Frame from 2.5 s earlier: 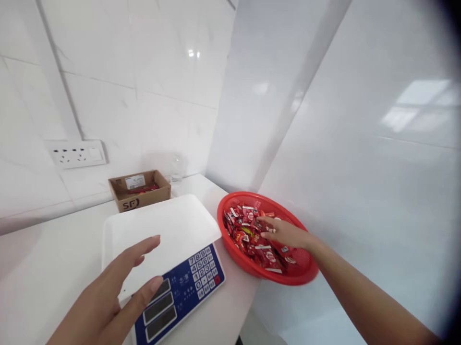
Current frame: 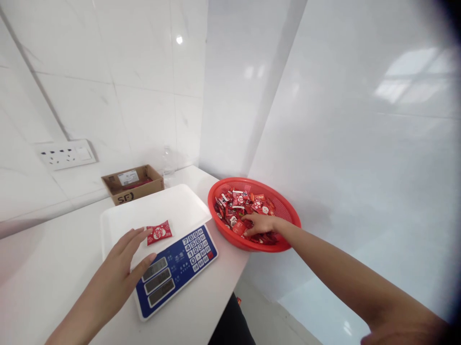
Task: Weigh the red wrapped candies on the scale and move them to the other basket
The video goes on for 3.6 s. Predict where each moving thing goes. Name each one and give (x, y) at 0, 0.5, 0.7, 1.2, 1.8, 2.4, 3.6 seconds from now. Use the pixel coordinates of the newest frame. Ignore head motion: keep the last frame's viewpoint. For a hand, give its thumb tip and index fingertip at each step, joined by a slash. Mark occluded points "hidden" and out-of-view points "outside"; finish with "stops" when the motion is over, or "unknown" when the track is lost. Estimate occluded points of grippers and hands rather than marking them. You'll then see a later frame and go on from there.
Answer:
large orange-red candy packet: (239, 227) (234, 192) (195, 189) (148, 217) stops
dark red wrapped candy: hidden hidden hidden (175, 213) (173, 229) stops
right hand: (246, 237)/(242, 223) (239, 196)/(240, 194) (199, 194)/(201, 190) (174, 203)/(172, 201) (171, 216)/(164, 210) (173, 222)/(169, 206) unknown

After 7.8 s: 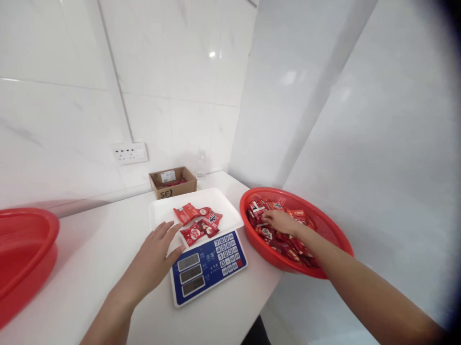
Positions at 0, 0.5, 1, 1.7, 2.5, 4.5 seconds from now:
red plastic basket with few candies: (18, 261) (18, 261) outside (89, 258) stops
left hand: (180, 243)/(180, 225) (149, 234)/(146, 218) (96, 257)/(93, 242) (204, 237)/(200, 211) (124, 224)/(120, 206) (199, 253)/(198, 231)
right hand: (264, 217)/(263, 223) (266, 230)/(263, 216) (262, 249)/(257, 234) (264, 250)/(257, 235) (263, 250)/(257, 235) (277, 256)/(254, 231)

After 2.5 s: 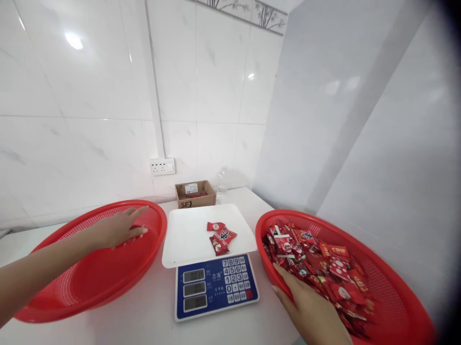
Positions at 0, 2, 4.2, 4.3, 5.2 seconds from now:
left hand: (146, 224)/(148, 209) (201, 266)/(205, 244) (208, 268)/(213, 254) (207, 266)/(210, 257) (204, 263)/(207, 248)
right hand: (278, 285)/(273, 265) (298, 298)/(272, 260) (291, 285)/(279, 274) unknown

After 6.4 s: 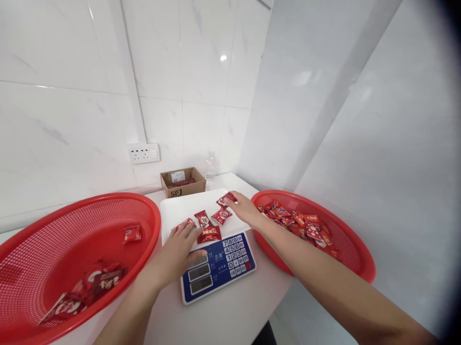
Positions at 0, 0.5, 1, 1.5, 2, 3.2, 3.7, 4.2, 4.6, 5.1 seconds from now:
red candy with white pattern: (183, 225) (183, 225) (183, 225) (183, 225) (183, 225) (183, 225) (185, 218) (183, 215) (189, 216) (192, 211)
red candy with yellow lettering: (210, 234) (210, 234) (210, 234) (210, 234) (210, 234) (210, 234) (199, 235) (196, 230) stops
red candy with white round logo: (222, 216) (222, 216) (222, 216) (222, 216) (222, 216) (222, 216) (217, 222) (216, 223) (216, 224) (226, 221)
small maroon wrapped candy: (227, 199) (210, 203) stops
left hand: (205, 250)/(203, 229) (199, 243)/(197, 220) (209, 253)/(210, 231) (213, 254)/(214, 232) (215, 253)/(212, 230) (204, 247)/(208, 235) (196, 240)/(202, 236) (189, 235)/(197, 228) (187, 239)/(193, 233) (196, 234)/(195, 230)
right hand: (224, 199)/(225, 202) (224, 210)/(220, 196) (287, 256)/(284, 246) (291, 261)/(281, 247) (281, 256)/(272, 237) (250, 238)/(245, 224) (215, 227)/(211, 223) (210, 227)/(207, 221) (208, 229)/(204, 220) (234, 243)/(229, 231)

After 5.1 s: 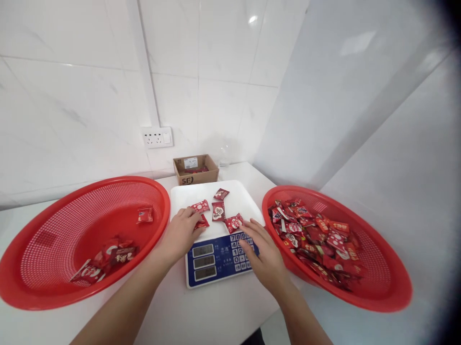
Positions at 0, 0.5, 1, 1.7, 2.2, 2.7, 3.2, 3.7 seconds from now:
dark red candy with white emblem: (218, 211) (218, 211) (218, 211) (219, 210) hidden hidden hidden (191, 217)
red candy with yellow lettering: (202, 222) (198, 223) (251, 271) hidden hidden hidden hidden hidden
red candy with white round logo: (234, 223) (234, 223) (234, 223) (234, 223) (234, 223) (234, 223) (216, 221) (213, 217)
small maroon wrapped candy: (221, 194) (221, 194) (221, 194) (221, 194) (221, 194) (228, 197) (220, 204) (220, 204)
left hand: (204, 225)/(203, 221) (200, 227)/(199, 223) (245, 301)/(252, 279) (233, 235)/(231, 216) (236, 239)/(230, 215) (238, 216)/(233, 202) (220, 226)/(218, 203) (188, 203)/(186, 188)
right hand: (242, 241)/(237, 227) (237, 279)/(230, 266) (239, 271)/(227, 262) (280, 249)/(281, 231) (279, 253)/(278, 234) stops

